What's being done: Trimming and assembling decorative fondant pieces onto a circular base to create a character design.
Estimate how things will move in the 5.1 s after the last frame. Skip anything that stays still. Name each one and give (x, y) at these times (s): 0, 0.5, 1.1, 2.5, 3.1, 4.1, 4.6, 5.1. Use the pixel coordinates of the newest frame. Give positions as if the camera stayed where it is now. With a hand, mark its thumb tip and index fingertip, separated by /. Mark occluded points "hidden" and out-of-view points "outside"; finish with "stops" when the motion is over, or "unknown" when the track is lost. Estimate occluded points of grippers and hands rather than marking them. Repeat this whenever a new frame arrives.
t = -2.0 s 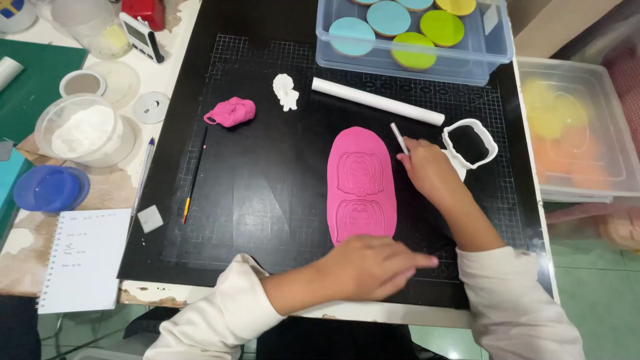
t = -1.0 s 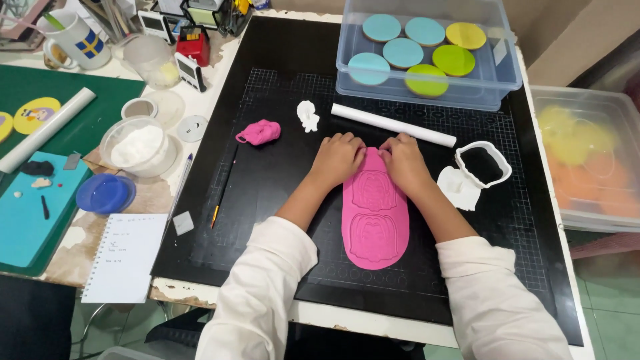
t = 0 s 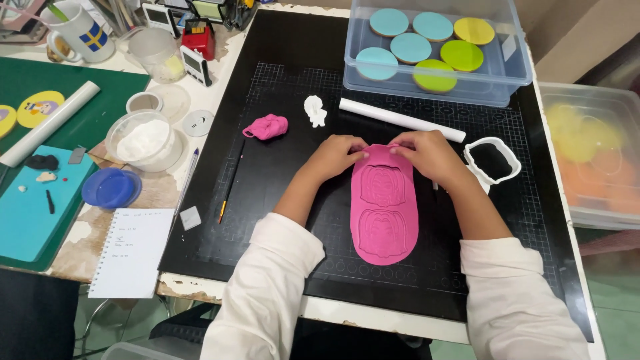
pink fondant trimmings: (383, 156) (381, 196) (412, 218) (398, 320) (407, 242) (328, 170) stops
left hand: (366, 155)/(370, 152) (359, 208)/(362, 192) (372, 216)/(372, 209) (420, 339)/(397, 314) (390, 288)/(390, 278) unknown
right hand: (394, 151)/(389, 147) (402, 193)/(395, 194) (434, 204)/(421, 196) (381, 264)/(326, 277) (413, 198)/(409, 245) (368, 55)/(382, 38) (367, 71)/(372, 50) (379, 45)/(391, 37)

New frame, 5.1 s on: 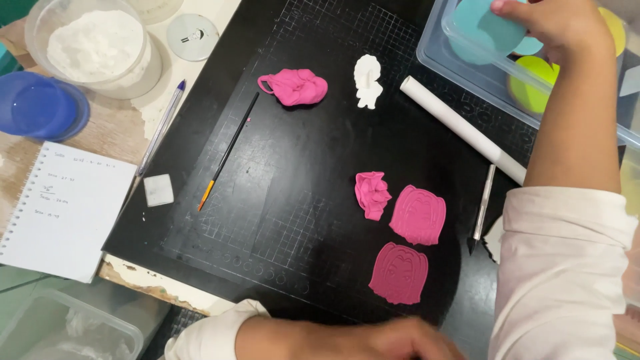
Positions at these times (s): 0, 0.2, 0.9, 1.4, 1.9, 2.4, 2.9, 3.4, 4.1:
pink fondant trimmings: (372, 194) (372, 194) (387, 188) (387, 130) stops
round light blue cookie: (487, 25) (568, 10) (475, 286) (347, 263) (337, 288) (347, 280) (353, 290) stops
left hand: outside (418, 278)/(419, 254) (389, 196)/(377, 169) (378, 206)/(368, 180) (335, 326)/(326, 257) (329, 307)/(337, 246) (341, 310)/(336, 253) (322, 302)/(326, 264) (174, 191)/(182, 171)
right hand: (498, 7)/(523, 2) outside (502, 275)/(508, 240) (361, 250)/(367, 217) (348, 277)/(353, 241) (530, 250)/(525, 236) (524, 214)/(537, 192) (537, 173)/(546, 152) (543, 163)/(545, 157)

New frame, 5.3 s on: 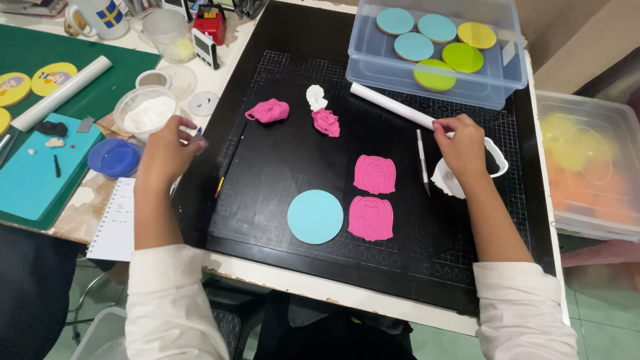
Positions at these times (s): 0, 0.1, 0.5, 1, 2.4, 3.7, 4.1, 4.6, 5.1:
small gray square scraper: (198, 141) (224, 132) (353, 195) (367, 216) (394, 197) (379, 195) (377, 193) (372, 195) (366, 194)
left hand: (205, 146)/(197, 132) (230, 138)/(223, 123) (353, 199)/(346, 195) (366, 220)/(352, 217) (330, 255)/(313, 199) (322, 254)/(295, 193) (322, 254)/(295, 194) (321, 254)/(291, 192) (317, 253)/(286, 192)
right hand: (435, 125)/(436, 123) (435, 128)/(431, 124) (411, 229)/(426, 225) (379, 218)/(364, 190) (400, 203)/(399, 193) (385, 197)/(378, 189) (382, 194)/(377, 187) (377, 194)/(373, 188) (370, 192)/(366, 189)

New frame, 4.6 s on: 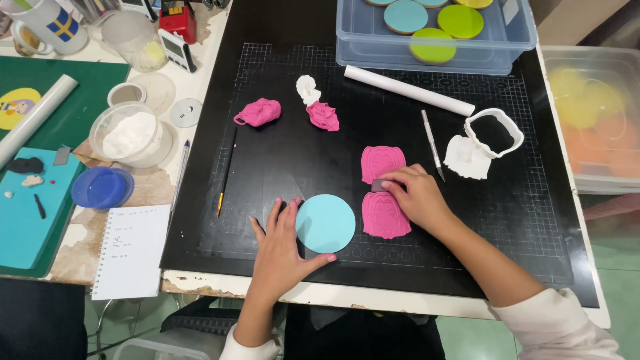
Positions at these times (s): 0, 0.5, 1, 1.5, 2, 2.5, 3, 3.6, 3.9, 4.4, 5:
small gray square scraper: (380, 186) (373, 186) (373, 186) (378, 186) (386, 184) (389, 185) (388, 186) (389, 190) (394, 191) (396, 196) (400, 202)
left hand: (336, 259)/(294, 198) (332, 259)/(289, 199) (331, 259)/(286, 200) (331, 258)/(285, 200) (330, 257)/(284, 200) (329, 256)/(283, 199) (336, 231)/(331, 202) (371, 203)/(372, 190) (372, 201)/(374, 193) (376, 207)/(377, 199) (379, 216)/(384, 208)
right hand: (385, 184)/(380, 178) (377, 184)/(372, 180) (377, 184)/(374, 179) (382, 185)/(378, 179) (391, 183)/(387, 175) (393, 184)/(389, 176) (393, 186)/(389, 183) (395, 190)/(390, 189) (392, 207)/(388, 183) (391, 212)/(383, 187) (396, 215)/(384, 189)

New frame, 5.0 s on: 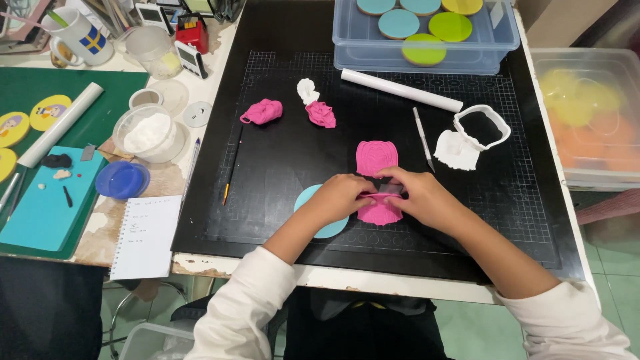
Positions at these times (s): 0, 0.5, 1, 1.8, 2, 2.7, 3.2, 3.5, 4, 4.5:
pink embossed fondant cutout: (380, 210) (381, 208) (381, 210) (370, 266) (349, 259) (323, 222) (306, 219) (309, 214) (329, 210) (328, 205)
small gray square scraper: (390, 188) (392, 184) (391, 188) (381, 234) (362, 227) hidden hidden hidden (330, 158) (330, 158)
left hand: (372, 202)/(377, 195) (371, 202)/(378, 193) (372, 203)/(378, 191) (295, 202)/(363, 198) (287, 219)/(361, 226) (275, 214)/(323, 196) (258, 213)/(304, 194) (261, 216)/(308, 191) (307, 215)/(329, 185) (322, 206)/(321, 183)
right hand: (386, 200)/(375, 176) (390, 203)/(378, 179) (386, 207)/(376, 191) (380, 267)/(363, 247) (350, 259)/(339, 250) (333, 211)/(324, 202) (320, 163)/(319, 154) (312, 165)/(303, 155) (373, 188)/(346, 193) (361, 192)/(342, 191)

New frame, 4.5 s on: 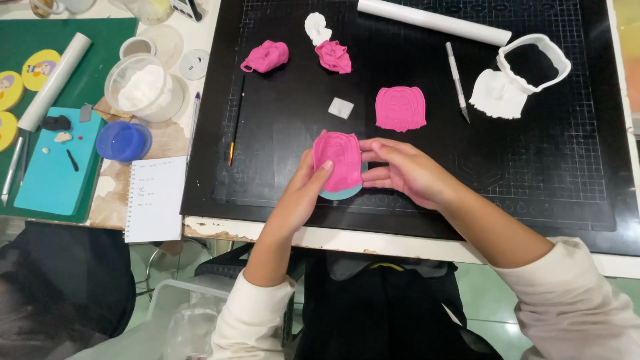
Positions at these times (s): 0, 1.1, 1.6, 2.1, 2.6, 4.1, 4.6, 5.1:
pink embossed fondant cutout: (338, 161) (337, 165) (337, 165) (336, 164) (336, 163) (356, 168) (346, 189) (343, 191)
round light blue cookie: (339, 176) (339, 176) (339, 176) (339, 176) (339, 176) (350, 167) (336, 183) (335, 180)
left hand: (330, 163)/(329, 136) (312, 165)/(309, 138) (312, 162)/(309, 135) (308, 160)/(305, 134) (300, 166)/(300, 138) (358, 207)/(341, 136) (346, 236)/(325, 189) (341, 237)/(328, 195)
right hand: (375, 145)/(353, 144) (366, 151)/(353, 147) (363, 154)/(352, 148) (362, 153)/(352, 147) (367, 147)/(361, 139) (395, 156)/(402, 133) (384, 222)/(367, 191) (379, 236)/(356, 202)

